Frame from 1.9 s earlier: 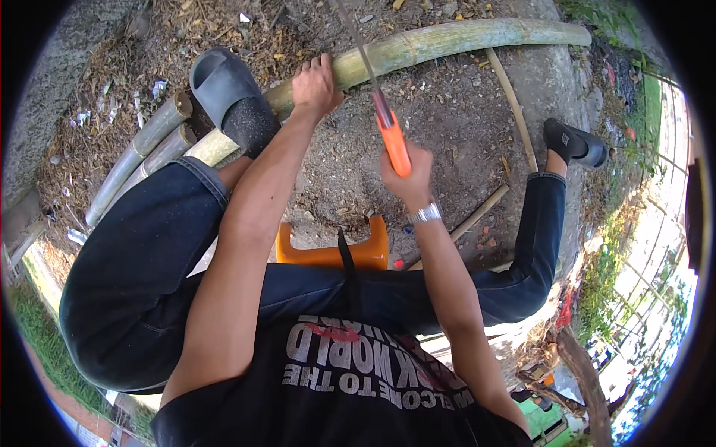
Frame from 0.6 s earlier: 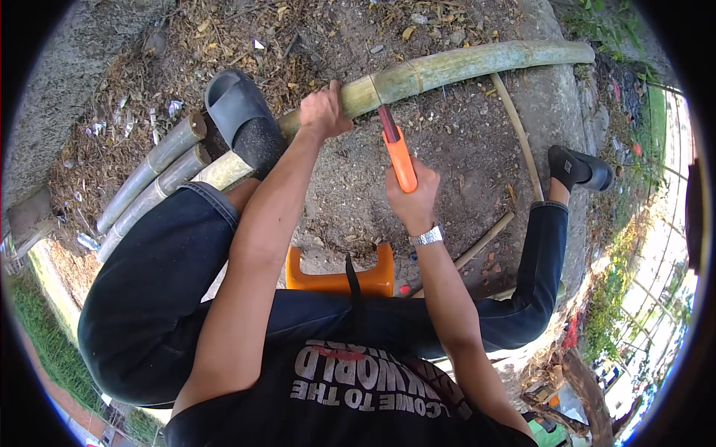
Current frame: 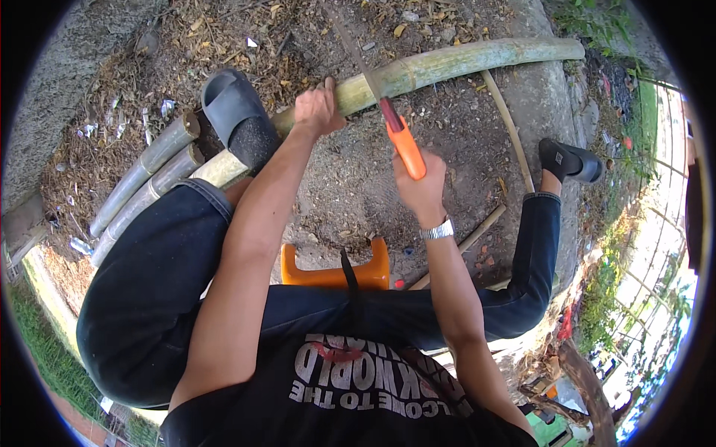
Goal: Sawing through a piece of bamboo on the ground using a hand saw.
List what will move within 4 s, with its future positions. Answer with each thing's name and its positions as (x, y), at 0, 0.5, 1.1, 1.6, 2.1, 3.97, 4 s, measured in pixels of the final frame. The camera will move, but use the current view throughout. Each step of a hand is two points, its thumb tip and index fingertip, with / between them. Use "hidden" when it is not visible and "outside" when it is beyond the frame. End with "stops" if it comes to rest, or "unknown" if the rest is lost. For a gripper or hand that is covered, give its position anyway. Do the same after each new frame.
hand saw with orange handle: (387, 108) (387, 103) outside (406, 148) (420, 190) (369, 94) (374, 88)
left hand: (339, 114)/(330, 87) (338, 112)/(324, 82) (347, 114)/(330, 87) (359, 110)/(335, 77) (354, 113)/(333, 84) stops
right hand: (398, 158)/(403, 164) (401, 155)/(405, 160) (382, 45)/(391, 54) (418, 194)/(420, 197) (423, 238)/(431, 246) (374, 134)/(383, 144) (381, 128)/(390, 140)

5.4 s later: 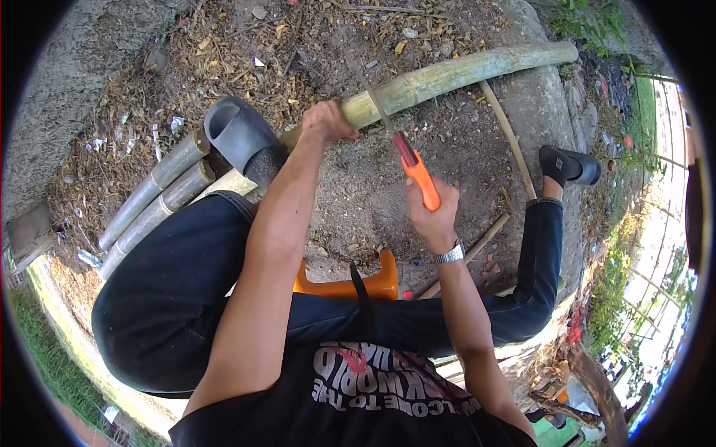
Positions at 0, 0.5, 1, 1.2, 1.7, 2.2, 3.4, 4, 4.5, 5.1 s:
hand saw with orange handle: (402, 143) (418, 155) (413, 186) (433, 251) (435, 172) (420, 174) (391, 145) (424, 202) (399, 134) (453, 162)
right hand: (413, 178)/(418, 186) (423, 200)/(431, 206) (420, 227)/(428, 235) (431, 278)/(438, 284) (454, 210)/(459, 210) (429, 218)/(436, 223) (401, 195)/(409, 198) (431, 248)/(437, 251) (422, 176)/(425, 179) (470, 231)/(472, 227)

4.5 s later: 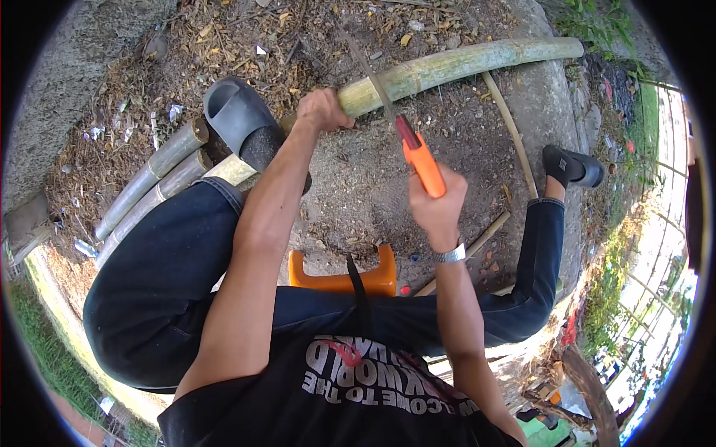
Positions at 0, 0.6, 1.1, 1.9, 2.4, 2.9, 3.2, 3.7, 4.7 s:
hand saw with orange handle: (404, 126) (460, 158) (431, 167) (435, 168) (417, 185) (428, 192) (427, 197) (406, 155) (427, 216)
long green bamboo pole: (387, 87) (392, 102) (398, 78) (407, 105) (393, 101) (397, 108) stops
left hand: (350, 122)/(332, 96) (353, 129)/(339, 101) (345, 112)/(335, 81) (354, 138)/(347, 110) (357, 127)/(343, 102) (366, 140)/(343, 108) (365, 138)/(344, 106) (362, 143)/(343, 112) (357, 140)/(345, 112)
right hand: (426, 170)/(429, 174) (475, 229)/(477, 224) (432, 212)/(439, 216) (437, 209)/(446, 216) (423, 228)/(432, 240) (431, 239)/(442, 248) (428, 242)/(438, 252) (411, 201)/(419, 209) (425, 252)/(430, 254)

